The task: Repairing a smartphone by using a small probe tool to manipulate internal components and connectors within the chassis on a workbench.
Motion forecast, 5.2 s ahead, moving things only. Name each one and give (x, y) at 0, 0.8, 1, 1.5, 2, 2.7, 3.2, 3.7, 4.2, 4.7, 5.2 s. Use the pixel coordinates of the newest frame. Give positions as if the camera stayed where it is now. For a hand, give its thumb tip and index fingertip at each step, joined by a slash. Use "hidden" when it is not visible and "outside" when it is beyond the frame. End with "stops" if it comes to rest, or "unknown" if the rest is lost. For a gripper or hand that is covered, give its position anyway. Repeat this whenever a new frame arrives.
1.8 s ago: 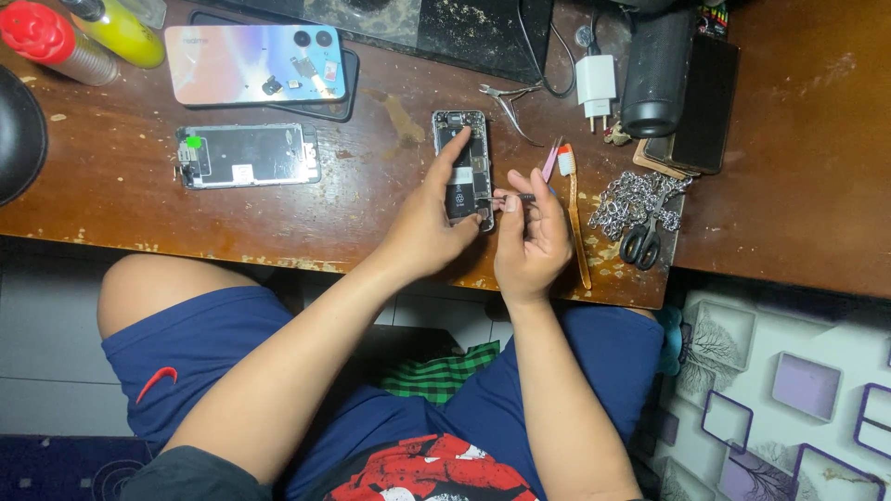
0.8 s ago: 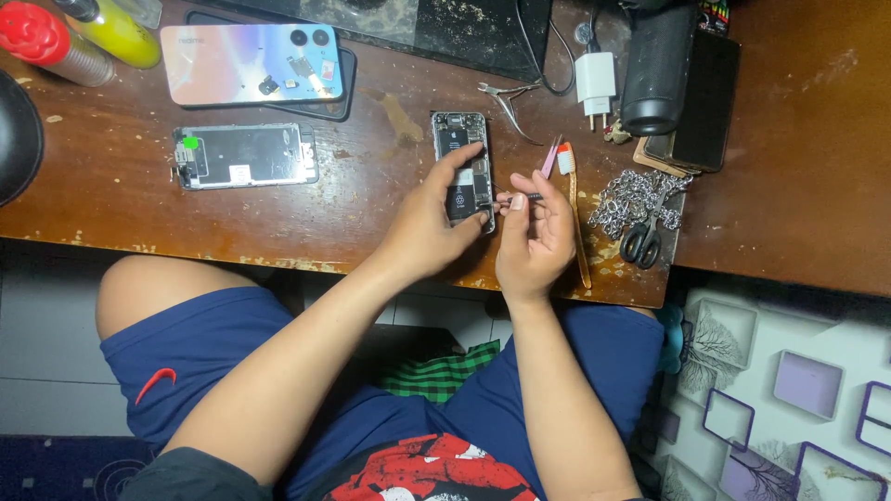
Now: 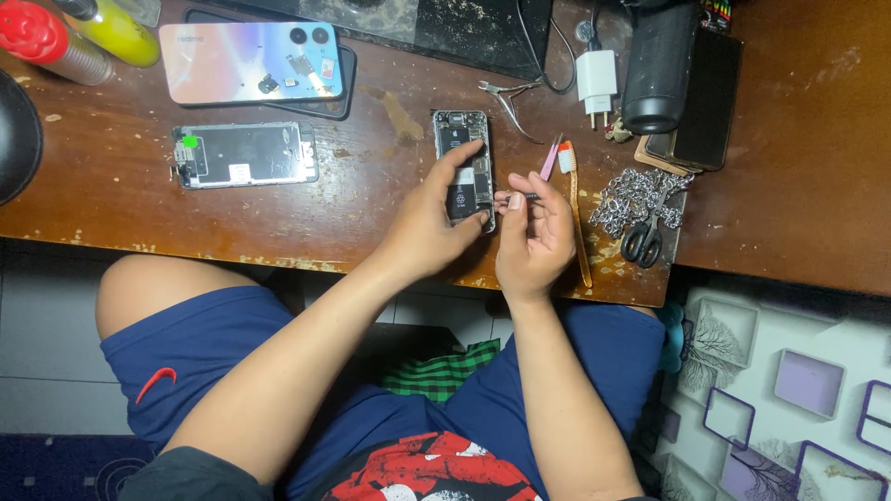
opened smartphone chassis: (464, 170) (464, 169) (463, 170) (465, 164) (463, 163) (447, 164) (422, 157) (428, 152) stops
pink tweezers: (550, 157) (550, 157) (550, 157) (550, 157) (550, 157) (550, 157) (542, 184) (486, 235) (470, 236) (466, 236) (462, 238)
small blue-handled screwdriver: (517, 198) (520, 197) (521, 197) (500, 203) (503, 203) (516, 209) (515, 241) stops
left hand: (483, 223)/(480, 143) (481, 220)/(477, 140) (482, 218)/(477, 138) (477, 213)/(468, 119) (478, 211)/(466, 115) (470, 211)/(401, 109) (402, 163)/(417, 126) (395, 154)/(430, 116) (398, 156)/(428, 114) stops
right hand: (519, 198)/(533, 177) (524, 198)/(537, 176) (524, 197)/(534, 173) (513, 208)/(512, 199) (516, 213)/(513, 206) (505, 195)/(507, 166) (562, 171)/(556, 172) (474, 212)/(494, 218) (464, 206)/(487, 222) (459, 206)/(477, 223) (453, 204)/(468, 224)

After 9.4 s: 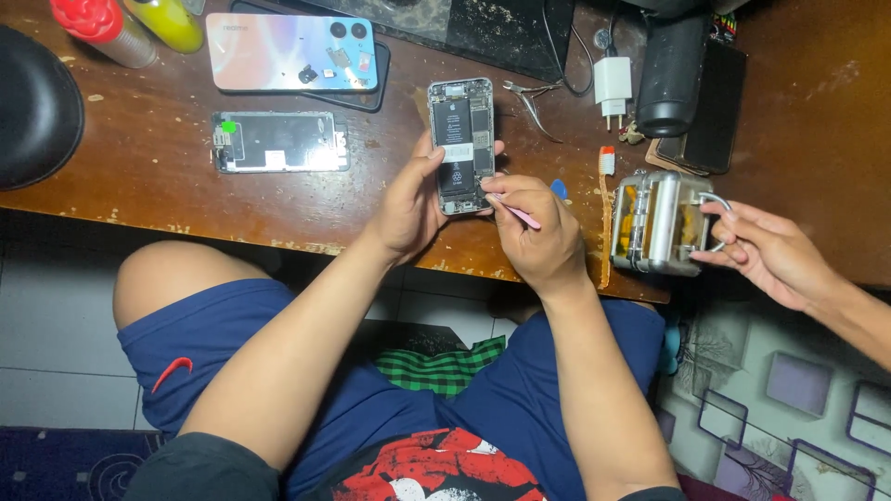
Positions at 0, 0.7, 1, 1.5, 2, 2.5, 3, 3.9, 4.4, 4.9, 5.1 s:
pink tweezers: (512, 209) (516, 210) (517, 208) (514, 204) (513, 206) (522, 206) (525, 209) (536, 181) (537, 183) (557, 201) (538, 199)
left hand: (440, 152)/(461, 114) (440, 149)/(463, 113) (439, 149)/(463, 114) (439, 148)/(464, 114) (440, 149)/(463, 117) (438, 148)/(459, 113) (436, 146)/(458, 112) (479, 175)/(484, 149) (478, 178)/(483, 167) (486, 175)/(491, 169) (485, 173)/(491, 167)
right hand: (485, 193)/(499, 201) (492, 194)/(507, 205) (493, 193)/(510, 204) (487, 191)/(504, 200) (488, 190)/(502, 201) (500, 190)/(516, 202) (503, 192)/(524, 202) (522, 174)/(541, 176) (521, 176)/(541, 176) (557, 190)/(550, 192) (522, 205)/(510, 204)

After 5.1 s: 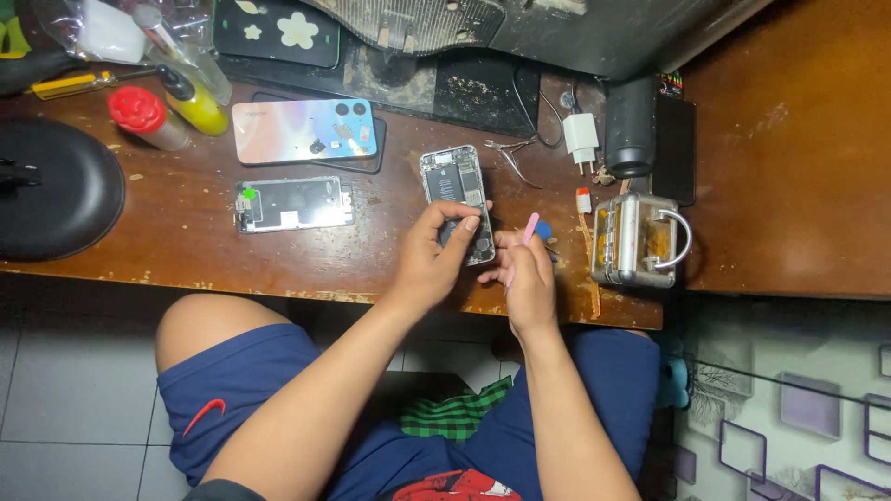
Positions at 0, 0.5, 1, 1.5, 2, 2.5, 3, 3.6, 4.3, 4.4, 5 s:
opened smartphone chassis: (458, 205) (461, 209) (447, 216) (448, 216) (453, 212) (442, 206) (445, 204) (434, 205) stops
pink tweezers: (526, 238) (532, 245) (518, 251) (520, 252) (529, 249) (529, 255) (515, 261) (495, 270) (494, 269) (494, 269) (500, 265)
left hand: (476, 218)/(481, 212) (393, 169)/(399, 168) (290, 146)/(293, 148) (284, 147)/(289, 145) (420, 208)/(397, 195) (450, 218)/(444, 211) (471, 230)/(446, 208) stops
right hand: (512, 244)/(501, 244) (495, 244)/(515, 261) (485, 246)/(504, 263) (485, 246)/(505, 263) (493, 245)/(510, 261) (544, 239)/(520, 257) (501, 249)/(509, 249) (483, 251)/(488, 254) stops

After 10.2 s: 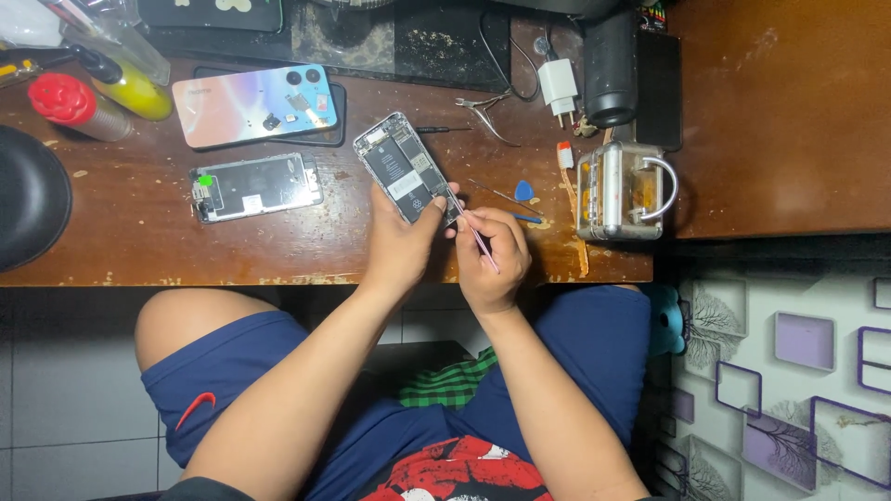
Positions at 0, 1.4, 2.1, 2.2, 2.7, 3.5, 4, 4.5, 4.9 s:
opened smartphone chassis: (406, 173) (414, 178) (429, 180) (432, 179) (429, 186) (439, 193) (433, 186) (433, 197) (436, 198)
pink tweezers: (476, 235) (495, 238) (523, 225) (523, 228) (524, 233) (524, 238) stops
left hand: (439, 200)/(409, 173) (454, 202)/(363, 149) (459, 203)/(386, 165) (467, 208)/(396, 164) (459, 199)/(416, 185) (468, 206)/(411, 166) (457, 201)/(412, 178) (455, 198)/(449, 205) (458, 201)/(458, 216)
right hand: (463, 216)/(468, 218) (479, 220)/(480, 224) (506, 209)/(509, 214) (505, 209)/(508, 214) (507, 210)/(513, 219) (507, 215)/(510, 223) (511, 225)/(518, 231) (508, 223)/(512, 231) (508, 217)/(511, 229)

